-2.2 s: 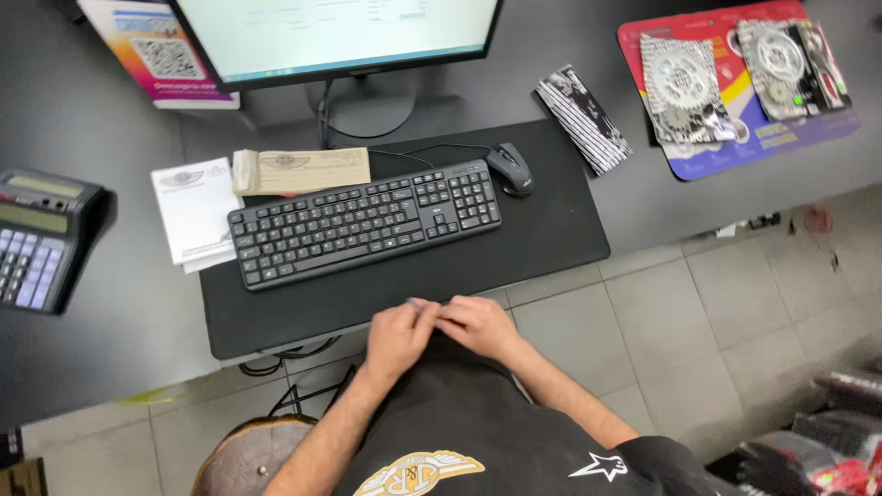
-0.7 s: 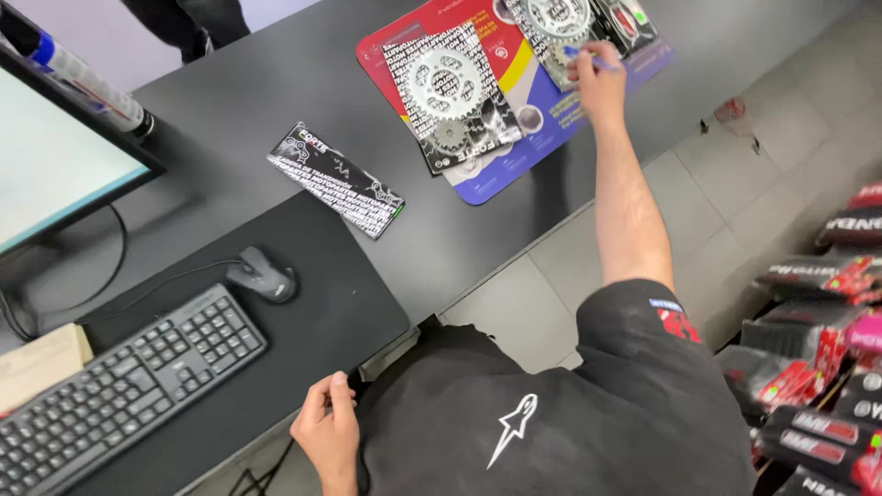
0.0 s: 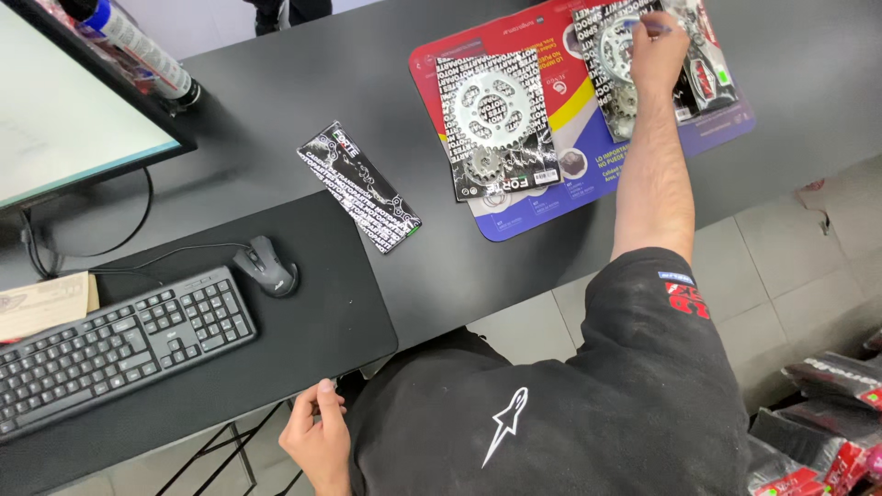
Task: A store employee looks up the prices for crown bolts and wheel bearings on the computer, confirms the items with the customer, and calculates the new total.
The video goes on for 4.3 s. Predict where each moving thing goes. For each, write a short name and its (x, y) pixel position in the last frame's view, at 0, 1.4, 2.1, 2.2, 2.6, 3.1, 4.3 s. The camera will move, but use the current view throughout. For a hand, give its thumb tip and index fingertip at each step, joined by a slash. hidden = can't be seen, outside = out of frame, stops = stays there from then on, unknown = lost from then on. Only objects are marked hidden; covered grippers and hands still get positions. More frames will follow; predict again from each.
blue ballpoint pen: (650, 26) (670, 54) (443, 303) (369, 376) (338, 424) (217, 476) (311, 398)
narrow black-and-white chain box: (358, 187) (358, 187) (358, 187) (358, 187) (358, 187) (358, 187) (488, 112)
left hand: (324, 383)/(334, 389) (339, 403)/(349, 411) (340, 401)/(351, 400) (345, 406)/(352, 398) (291, 423)/(308, 424) (186, 473)/outside (297, 409)/(296, 430)
right hand: (639, 23)/(637, 19) (662, 50)/(659, 50) (443, 310)/(385, 303) (353, 388)/(353, 378) (308, 443)/(303, 422) (288, 344)/(298, 341) (472, 132)/(502, 98)

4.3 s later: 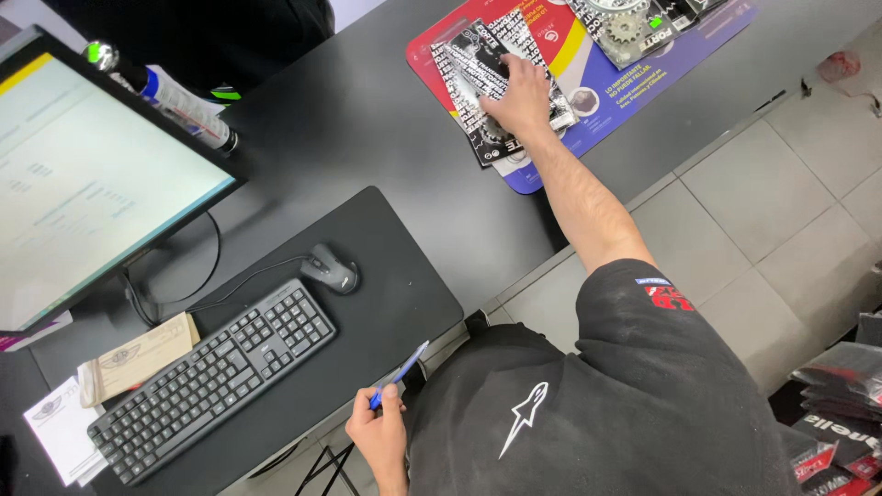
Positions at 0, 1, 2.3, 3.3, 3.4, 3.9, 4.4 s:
blue ballpoint pen: (400, 373) (419, 334) (349, 362) (350, 362) (347, 360) (350, 367) (355, 389)
narrow black-and-white chain box: (493, 73) (499, 97) stops
left hand: (390, 384)/(394, 404) (402, 349)/(411, 363) (318, 378)/(331, 394) (325, 376)/(339, 391) (324, 373)/(337, 391) (328, 373)/(337, 393) (334, 390)/(341, 397)
right hand: (483, 97)/(503, 57) (486, 130)/(504, 83) (488, 108)/(503, 82) stops

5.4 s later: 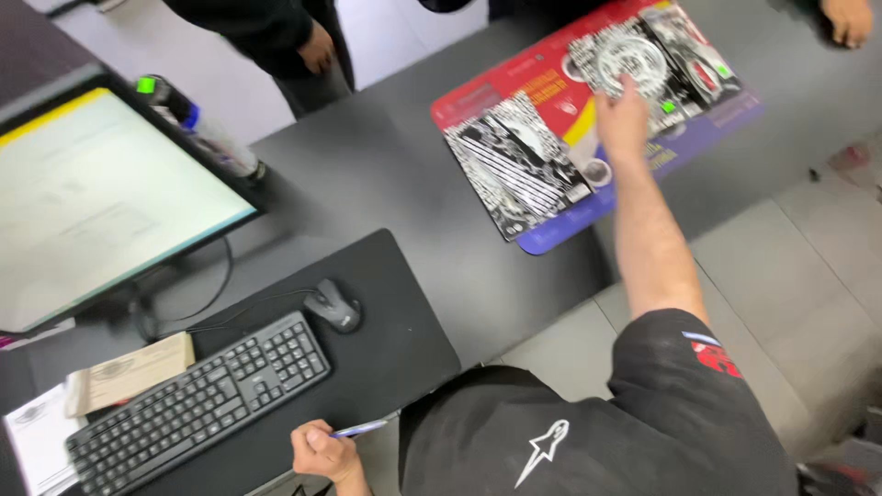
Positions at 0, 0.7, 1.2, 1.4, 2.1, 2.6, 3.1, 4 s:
blue ballpoint pen: (350, 431) (357, 421) (361, 423) (359, 420) (356, 426) (351, 417) (346, 405) (343, 398)
sprocket and chain kit with green stickers: (653, 70) (664, 91) stops
left hand: (306, 430)/(327, 433) (318, 421)/(331, 431) (318, 421)/(331, 433) (317, 420)/(329, 431) (314, 426)/(329, 432) (312, 425)/(334, 428) (308, 424)/(321, 412) (306, 428)/(303, 416)
right hand: (600, 90)/(617, 76) (599, 147)/(602, 147) (585, 135)/(633, 76) (582, 150)/(620, 65) (591, 166)/(578, 163) (443, 316)/(475, 321) (440, 319)/(472, 326) (440, 320)/(470, 327)

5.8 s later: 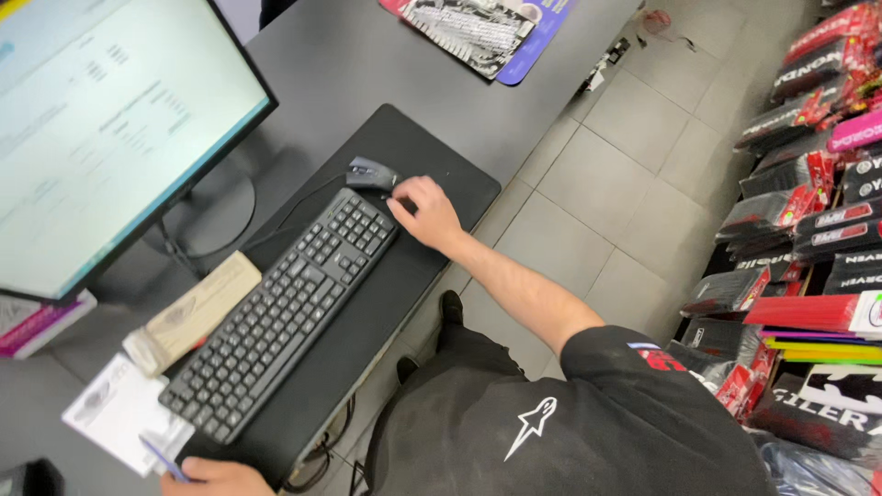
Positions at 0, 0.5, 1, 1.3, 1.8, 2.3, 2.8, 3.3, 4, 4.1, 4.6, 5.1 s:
narrow black-and-white chain box: (466, 23) (466, 23) (466, 23) (466, 23) (466, 23) (467, 31) (482, 71) (232, 384) outside outside outside outside
flat black-and-white sprocket pack: (470, 30) (470, 30) (470, 30) (470, 30) (470, 30) (468, 31) (480, 72) (202, 340) outside outside outside outside
black wired computer mouse: (373, 175) (369, 177) (374, 175) (380, 177) (380, 177) (380, 177) (380, 177) (380, 177) (343, 200) (349, 202) (356, 203) (356, 203)
right hand: (391, 202)/(393, 201) (369, 188)/(363, 168) (370, 191)/(363, 168) (406, 159)/(410, 138) (451, 57)/(466, 25) (476, 35)/(491, 13) (509, 91)/(507, 58) (402, 286)/(386, 252) (354, 219)/(354, 212) (358, 224)/(359, 219) (305, 351)/(295, 334) (286, 380)/(265, 368)

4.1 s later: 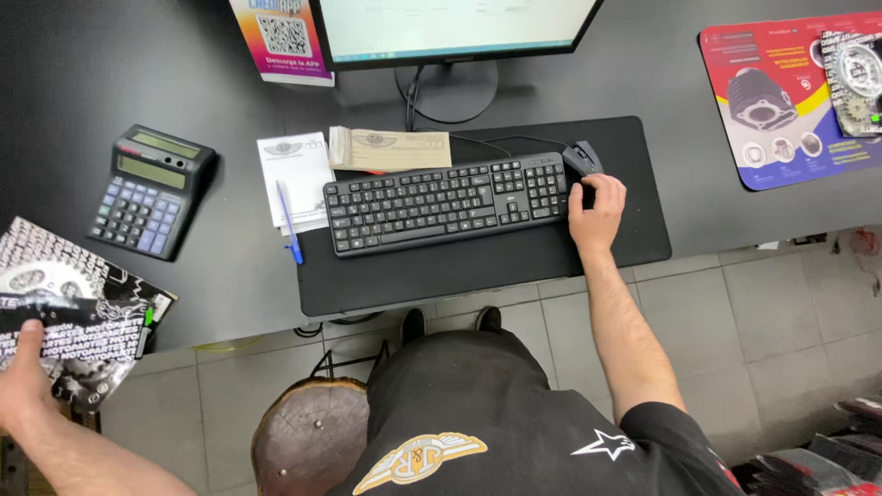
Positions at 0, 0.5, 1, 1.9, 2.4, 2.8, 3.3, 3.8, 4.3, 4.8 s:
narrow black-and-white chain box: (69, 331) (107, 328) stops
flat black-and-white sprocket pack: (72, 310) (105, 308) stops
left hand: (35, 324)/(9, 358) (329, 258)/(304, 257) (408, 239)/(390, 226) (414, 227)/(395, 210) (418, 233)/(390, 210) (414, 232)/(390, 217) (430, 234)/(406, 218) (435, 239)/(418, 214) (420, 233)/(395, 211) (416, 231)/(390, 213)
right hand: (581, 184)/(585, 181) (465, 238)/(474, 220) (431, 246)/(431, 225) (428, 241)/(443, 199) (441, 243)/(459, 209) (464, 240)/(477, 215) (449, 242)/(461, 216) (445, 245)/(457, 216) (436, 245)/(451, 200) (443, 242)/(448, 218)

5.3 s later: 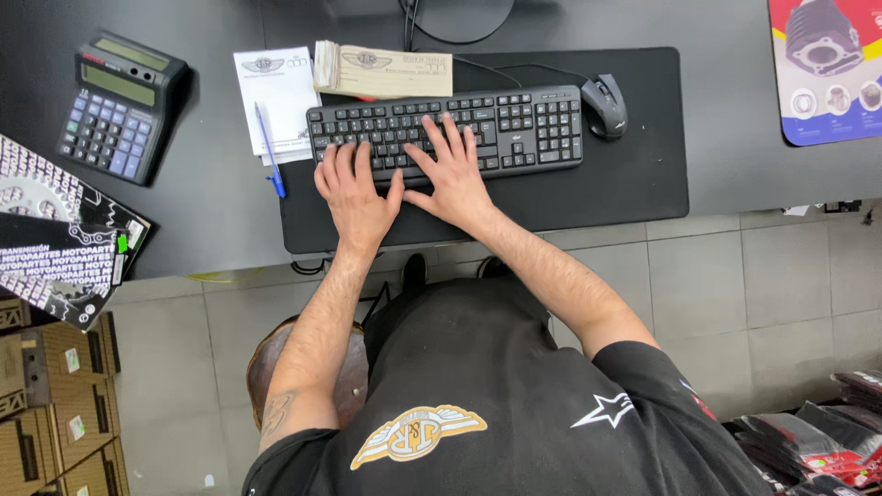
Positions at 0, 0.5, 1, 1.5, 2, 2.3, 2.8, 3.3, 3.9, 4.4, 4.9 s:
left hand: (397, 170)/(367, 143) (400, 174)/(365, 150) (395, 170)/(376, 159) (394, 171)/(375, 159) (393, 171)/(374, 159) (394, 169)/(374, 157) (391, 171)/(374, 156) (404, 171)/(381, 147) (413, 170)/(388, 142) (400, 172)/(379, 149) (402, 172)/(378, 148)
right hand: (407, 195)/(410, 146) (490, 138)/(509, 109) (592, 112)/(604, 90) (591, 112)/(600, 89) (592, 111)/(599, 90) (590, 111)/(610, 82) (445, 177)/(447, 161) (422, 181)/(427, 157) (424, 183)/(428, 152) (413, 189)/(419, 142) (419, 178)/(442, 136)

